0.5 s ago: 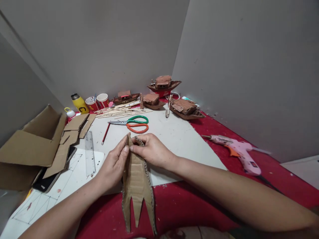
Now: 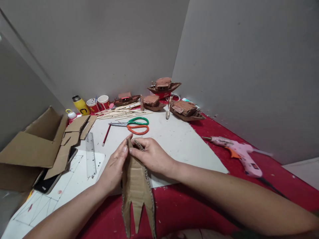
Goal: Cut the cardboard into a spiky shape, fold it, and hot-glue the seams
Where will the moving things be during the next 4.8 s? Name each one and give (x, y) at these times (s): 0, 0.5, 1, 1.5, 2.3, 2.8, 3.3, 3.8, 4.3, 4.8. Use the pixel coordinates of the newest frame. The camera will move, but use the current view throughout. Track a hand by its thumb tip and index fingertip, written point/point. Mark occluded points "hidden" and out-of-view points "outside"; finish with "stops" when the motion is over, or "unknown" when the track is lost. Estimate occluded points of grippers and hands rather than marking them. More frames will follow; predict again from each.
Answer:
spiky brown cardboard cutout: (138, 184) (136, 184) (131, 182) (130, 184) (128, 185) (128, 186) (127, 184) (125, 173) (131, 169) (133, 169)
left hand: (128, 146)/(131, 135) (129, 147)/(132, 137) (120, 142)/(141, 148) (119, 144)/(138, 149) (123, 144)/(139, 164) (126, 145)/(140, 159) (121, 140)/(136, 146) (107, 138)/(125, 136) (128, 152)/(130, 140) (129, 152)/(132, 140)
right hand: (130, 151)/(131, 154) (125, 151)/(130, 155) (130, 143)/(122, 140) (129, 148)/(126, 152) (129, 152)/(126, 147) (127, 149)/(124, 143) (128, 139)/(125, 135) (126, 149)/(121, 143) (130, 148)/(125, 146) (132, 148)/(129, 148)

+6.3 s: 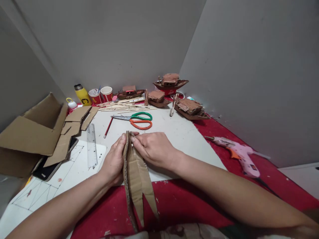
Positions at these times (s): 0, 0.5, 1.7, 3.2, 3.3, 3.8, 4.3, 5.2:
spiky brown cardboard cutout: (138, 177) (135, 180) (127, 183) (97, 122) (98, 122) (84, 126) (65, 154) (133, 161)
right hand: (131, 139)/(138, 149) (136, 136)/(136, 143) (132, 136)/(134, 142) (136, 134)/(139, 135) (137, 133)/(137, 135) (133, 137)/(133, 122) (136, 137)/(133, 139) (135, 134)/(134, 122)

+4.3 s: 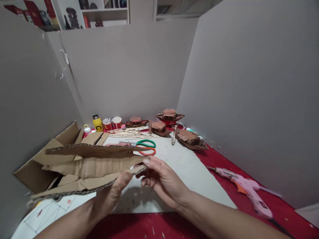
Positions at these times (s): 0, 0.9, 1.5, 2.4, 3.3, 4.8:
spiky brown cardboard cutout: (95, 167) (140, 183) (142, 187) (141, 186) (139, 193) (139, 197)
left hand: (135, 177)/(132, 157) (136, 162)/(140, 159) (136, 166)/(139, 165) (137, 164)/(139, 162) (138, 169)/(140, 163) (141, 172)/(144, 168)
right hand: (143, 159)/(141, 161) (143, 157)/(141, 148) (142, 167)/(139, 164) (140, 170)/(137, 168) (139, 171)/(135, 170) (141, 171)/(141, 172)

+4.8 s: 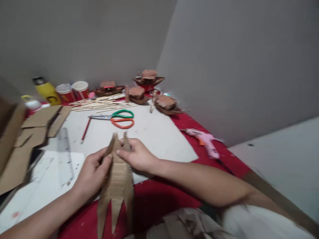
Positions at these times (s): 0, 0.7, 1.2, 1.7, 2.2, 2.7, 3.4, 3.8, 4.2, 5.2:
pink hot glue gun: (205, 138) (205, 138) (205, 137) (180, 118) (193, 124) (184, 128) (191, 127) (189, 126) (187, 131) (187, 132)
left hand: (117, 153)/(121, 147) (122, 158)/(119, 147) (121, 157)/(120, 145) (121, 159)/(122, 147) (122, 159)/(122, 148) (123, 158)/(123, 149) (122, 157)/(122, 149) (121, 157)/(122, 148) (119, 158)/(123, 152) (114, 157)/(114, 159)
right hand: (117, 152)/(117, 153) (230, 137)/(231, 147) (208, 144)/(214, 146) (190, 128)/(185, 127) (191, 134)/(192, 138) (192, 146)/(182, 137) (200, 145)/(188, 136) (200, 141)/(190, 130) (197, 133)/(194, 131) (117, 155)/(117, 152)

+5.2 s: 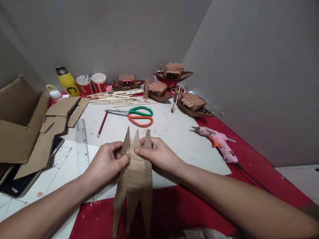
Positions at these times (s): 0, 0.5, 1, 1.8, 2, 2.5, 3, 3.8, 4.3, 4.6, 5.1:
spiky brown cardboard cutout: (136, 178) (135, 182) (139, 177) (141, 181) (141, 181) (138, 162) (121, 130) (115, 143) (119, 140) (118, 138) (122, 146)
left hand: (131, 156)/(131, 158) (128, 158)/(131, 163) (133, 156)/(129, 164) (130, 162)/(127, 166) (130, 162)/(127, 167) (119, 132)/(128, 138) (119, 139)/(121, 133) (108, 136)/(117, 125) (122, 148)/(128, 138) (120, 147)/(123, 133) (124, 151)/(127, 132)
right hand: (135, 154)/(135, 151) (135, 155)/(137, 157) (136, 155)/(136, 150) (133, 161)/(135, 155) (134, 161)/(136, 155) (144, 133)/(142, 130) (139, 119)/(136, 117) (132, 144)/(127, 151) (128, 147)/(128, 151) (126, 144)/(124, 146) (126, 145)/(125, 147)

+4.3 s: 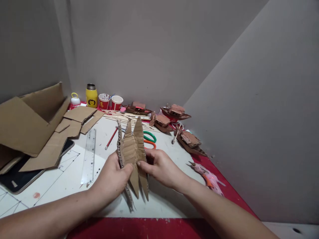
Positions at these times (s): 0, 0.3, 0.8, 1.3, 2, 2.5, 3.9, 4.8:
spiky brown cardboard cutout: (132, 155) (130, 153) (136, 161) (141, 166) (137, 164) (137, 168) (144, 155) (148, 160)
left hand: (135, 163)/(141, 155) (133, 162)/(137, 150) (139, 166)/(144, 149) (142, 169)/(144, 144) (143, 164)/(143, 149) (143, 170)/(143, 150) (140, 170)/(145, 161) (137, 173)/(142, 168)
right hand: (139, 164)/(138, 167) (134, 161)/(132, 162) (139, 161)/(137, 163) (144, 149)/(139, 151) (144, 158)/(146, 164) (139, 160)/(138, 164) (144, 175)/(144, 178) (140, 175)/(140, 177)

